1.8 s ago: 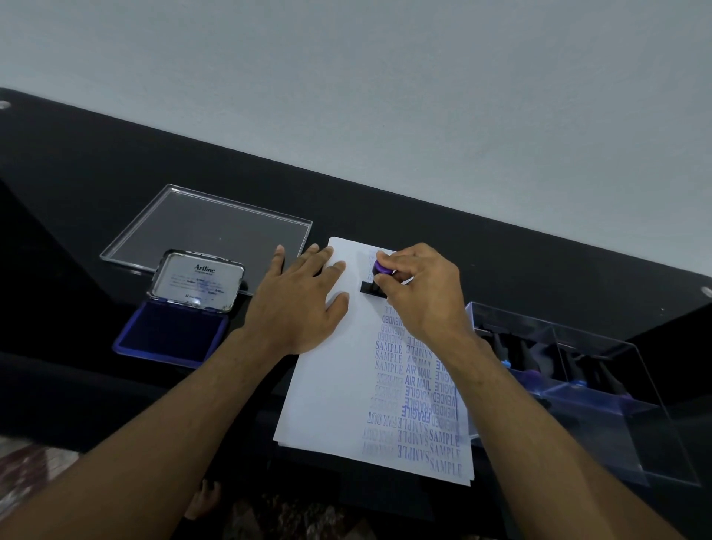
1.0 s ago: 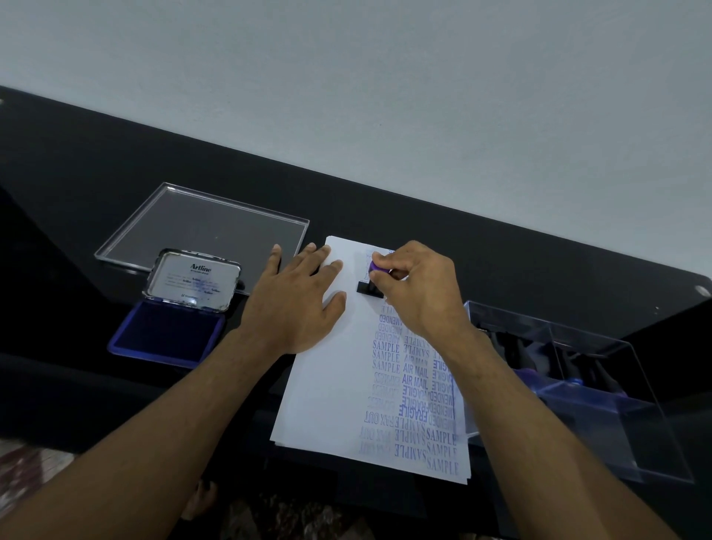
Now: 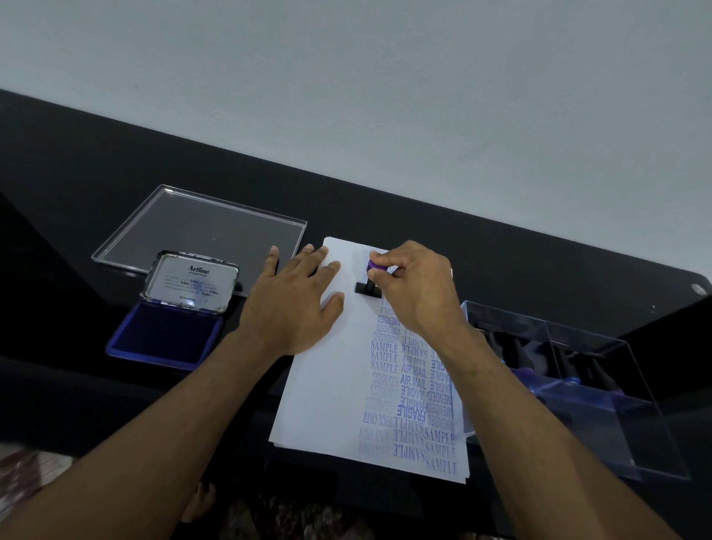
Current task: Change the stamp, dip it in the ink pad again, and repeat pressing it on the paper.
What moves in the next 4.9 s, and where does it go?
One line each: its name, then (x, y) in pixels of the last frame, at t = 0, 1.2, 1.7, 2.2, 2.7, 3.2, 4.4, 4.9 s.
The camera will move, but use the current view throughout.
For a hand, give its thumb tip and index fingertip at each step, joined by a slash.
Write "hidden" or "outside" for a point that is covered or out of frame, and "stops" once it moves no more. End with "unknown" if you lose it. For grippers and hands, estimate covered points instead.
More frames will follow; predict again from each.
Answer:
black rubber stamp with purple top: (372, 278) (374, 278) (413, 276) (411, 276) (411, 277) (351, 288) (141, 322) (146, 322)
left hand: (340, 291)/(333, 262) (341, 292)/(334, 260) (340, 290)/(335, 259) (339, 292)/(333, 261) (340, 292)/(334, 261) (293, 298)/(287, 258) (114, 363)/(110, 315) (113, 364)/(109, 317)
right hand: (372, 265)/(376, 251) (376, 266)/(379, 251) (431, 263)/(426, 247) (425, 261)/(429, 248) (425, 261)/(428, 250) (365, 270)/(366, 258) (133, 323)/(132, 297) (138, 323)/(138, 302)

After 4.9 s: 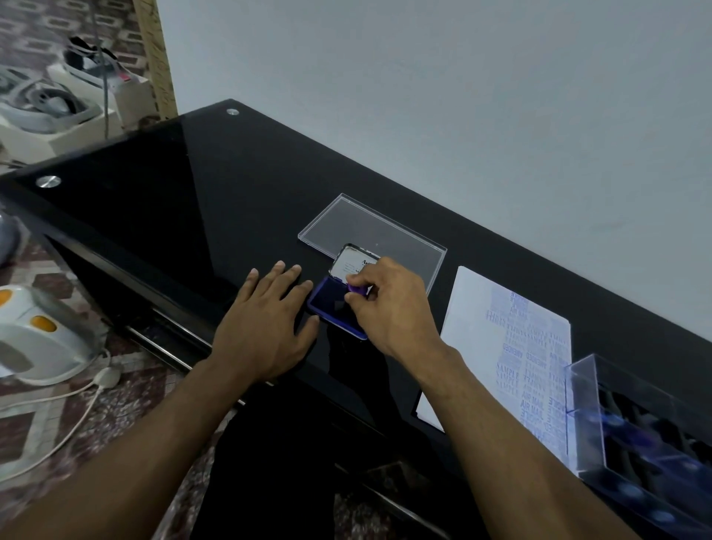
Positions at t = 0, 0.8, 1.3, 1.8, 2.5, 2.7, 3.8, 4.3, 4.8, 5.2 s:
black rubber stamp with purple top: (354, 291) (352, 291) (353, 292) (393, 288) (522, 323) (526, 320) (509, 315) stops
left hand: (317, 314)/(307, 281) (318, 314)/(308, 280) (318, 314)/(308, 279) (343, 311)/(333, 271) (473, 329)/(468, 292) (479, 326)/(473, 291) (480, 316)/(469, 290) stops
right hand: (351, 290)/(350, 275) (351, 286)/(349, 270) (351, 290)/(350, 275) (395, 286)/(396, 265) (531, 321)/(532, 301) (533, 317)/(536, 299) (517, 304)/(517, 292) (514, 308)/(516, 296) stops

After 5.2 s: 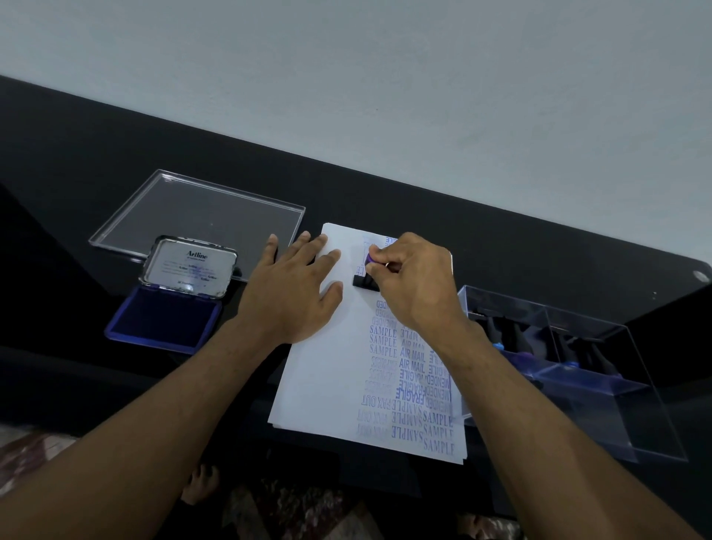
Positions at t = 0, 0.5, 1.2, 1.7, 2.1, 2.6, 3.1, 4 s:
black rubber stamp with purple top: (368, 274) (369, 273) (368, 273) (368, 274) (379, 269) (420, 264) (421, 267) (552, 376)
left hand: (340, 281)/(334, 252) (340, 281)/(333, 252) (340, 281)/(334, 249) (340, 282)/(334, 250) (340, 281)/(335, 251) (338, 281)/(334, 250) (339, 282)/(334, 251) (476, 353)/(476, 313)
right hand: (372, 256)/(372, 249) (372, 258)/(372, 248) (371, 255)/(374, 243) (371, 257)/(374, 244) (386, 256)/(388, 240) (440, 255)/(440, 239) (438, 257)/(441, 239) (559, 359)/(560, 342)

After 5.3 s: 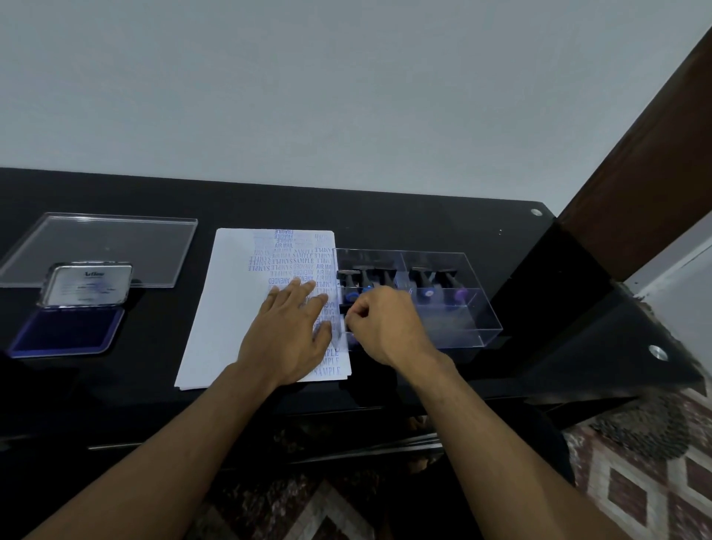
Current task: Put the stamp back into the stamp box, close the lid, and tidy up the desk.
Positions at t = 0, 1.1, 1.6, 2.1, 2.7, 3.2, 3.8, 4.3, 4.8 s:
Artline blue ink pad with hinged lid: (78, 308) (78, 308) (78, 308) (70, 312) (72, 329) (81, 326) (235, 286) (390, 291) (439, 302)
left hand: (326, 323)/(322, 297) (81, 344)/(60, 307) (53, 350)/(20, 311) (55, 349)/(8, 306) (39, 357)/(24, 327) (47, 353)/(34, 325) (210, 312)/(194, 278) (370, 309)/(364, 281) (428, 297)/(424, 288)
right hand: (358, 313)/(352, 327) (123, 323)/(141, 282) (81, 297)/(103, 250) (91, 277)/(92, 252) (83, 352)/(88, 324) (98, 340)/(108, 304) (263, 306)/(259, 278) (424, 316)/(420, 289) (471, 321)/(462, 305)

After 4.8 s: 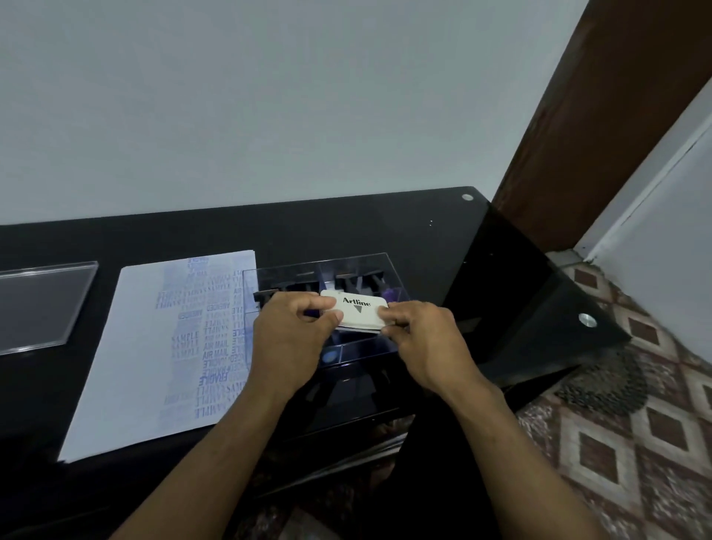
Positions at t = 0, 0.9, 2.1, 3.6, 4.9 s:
Artline blue ink pad with hinged lid: (356, 311) (367, 331) (360, 327) stops
clear plastic box lid: (28, 308) (28, 308) (28, 308) (32, 314) (323, 300)
left hand: (336, 309)/(332, 300) (352, 339)/(350, 321) outside outside (308, 312)/(275, 285)
right hand: (389, 325)/(379, 310) (391, 327)/(381, 329) (11, 361)/(45, 305) (9, 318)/(52, 289) (349, 298)/(363, 279)

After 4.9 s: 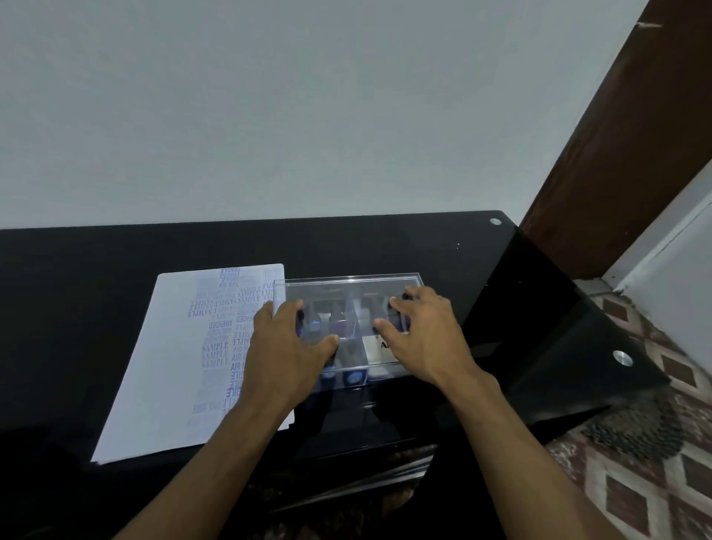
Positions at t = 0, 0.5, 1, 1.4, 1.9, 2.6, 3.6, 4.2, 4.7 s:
Artline blue ink pad with hinged lid: (383, 347) (383, 347) (383, 347) (383, 347) (380, 267) (368, 229) (359, 246) stops
clear plastic box lid: (352, 320) (352, 320) (351, 320) (353, 317) (346, 241) (340, 209) (329, 216) stops
clear plastic stamp box with compartments: (352, 334) (352, 334) (352, 334) (353, 331) (347, 254) (341, 219) (330, 230) stops
left hand: (338, 332)/(307, 301) (339, 335)/(305, 302) (358, 369)/(303, 302) (339, 369)/(298, 304) (334, 276)/(299, 238) (327, 241)/(300, 210) (208, 369)/(187, 326) (179, 402)/(141, 372) (167, 397)/(158, 365)
right hand: (378, 319)/(392, 301) (379, 318)/(393, 297) (376, 322)/(401, 290) (391, 371)/(412, 302) (374, 281)/(395, 238) (365, 242)/(382, 210) (246, 360)/(276, 311) (216, 409)/(248, 363) (216, 408)/(249, 359)

